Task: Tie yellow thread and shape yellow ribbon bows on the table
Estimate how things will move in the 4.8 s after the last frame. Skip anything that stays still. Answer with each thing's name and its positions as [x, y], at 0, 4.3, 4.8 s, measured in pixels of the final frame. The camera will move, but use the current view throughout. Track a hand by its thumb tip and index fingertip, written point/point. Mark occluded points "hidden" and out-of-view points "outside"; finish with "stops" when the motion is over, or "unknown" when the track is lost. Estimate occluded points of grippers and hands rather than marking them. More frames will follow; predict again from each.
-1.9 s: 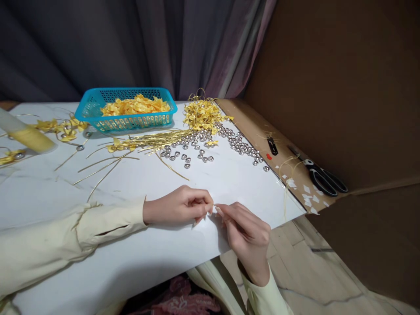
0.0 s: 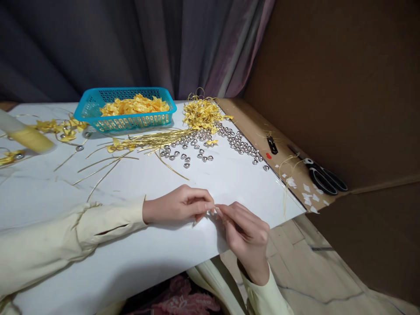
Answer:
thin yellow thread: [215, 206] [120, 214] [133, 219]
left hand: [216, 206]/[212, 216] outside [21, 242]/[49, 219]

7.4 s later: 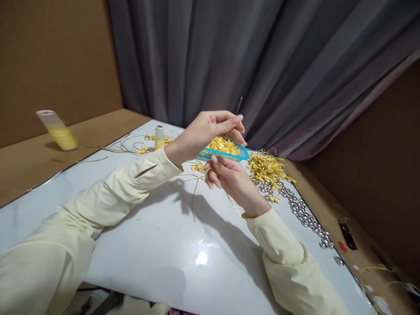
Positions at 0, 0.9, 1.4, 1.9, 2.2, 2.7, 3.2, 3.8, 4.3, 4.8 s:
thin yellow thread: [224, 144] [191, 156] [180, 194] [181, 196] [177, 188] [178, 164] [182, 176] [189, 192] [179, 187] [179, 177]
sewing needle: [240, 105] [150, 88] hidden hidden hidden [164, 117] [156, 119] hidden hidden hidden
left hand: [243, 116]/[241, 131] [156, 102]/[166, 114] [138, 169]/[136, 180] unknown
right hand: [211, 157]/[205, 168] [224, 197]/[221, 213] [223, 214]/[231, 229] [227, 217]/[235, 229] [202, 212]/[202, 195] [198, 204]/[192, 215] [212, 218]/[212, 233] [222, 234]/[220, 224] [196, 211]/[202, 211] [209, 211]/[216, 213]

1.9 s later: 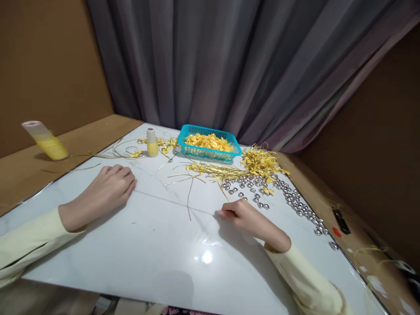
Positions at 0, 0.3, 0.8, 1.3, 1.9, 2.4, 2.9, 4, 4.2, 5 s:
thin yellow thread: [176, 197] [169, 189] [168, 165] [173, 177] [183, 192] [173, 187] [172, 178] [121, 140] [130, 144] [124, 161]
right hand: [223, 213]/[231, 225] [197, 211]/[196, 194] [190, 203]/[185, 213] [206, 215]/[207, 230] [218, 230]/[216, 221] [192, 211]/[198, 210] [204, 209]/[211, 211] [141, 174]/[132, 176] [163, 182]/[155, 186] [202, 179]/[199, 181]

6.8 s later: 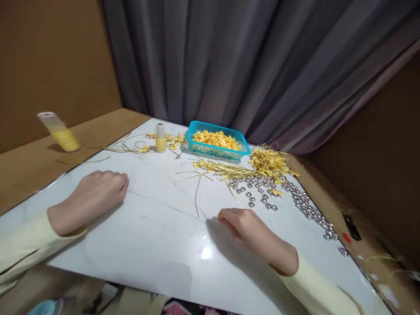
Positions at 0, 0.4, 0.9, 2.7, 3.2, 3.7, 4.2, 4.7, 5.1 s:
black thread snips: [351, 227] [351, 227] [351, 227] hidden [384, 250] [247, 237] [241, 223] [241, 221] [242, 220]
thin yellow thread: [172, 199] [191, 210] [231, 218] [233, 209] [229, 207] [228, 206] [229, 208] stops
right hand: [227, 220]/[224, 230] [227, 217]/[221, 225] [249, 220]/[244, 225] unknown

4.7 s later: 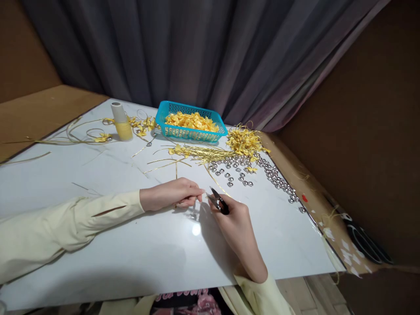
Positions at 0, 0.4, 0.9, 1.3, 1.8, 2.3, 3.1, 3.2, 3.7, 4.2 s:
black thread snips: [219, 202] [221, 202] [226, 200] [230, 201] [228, 211] [225, 210] [222, 208] [225, 208] [230, 211] [225, 211]
right hand: [214, 205]/[206, 202] [217, 204]/[210, 204] [220, 203]/[212, 199] [222, 201]/[223, 198] [225, 212]/[223, 198] [220, 212]/[218, 199] [218, 211]/[212, 202] [221, 211]/[215, 201] [227, 215]/[218, 209] [223, 216]/[212, 212]

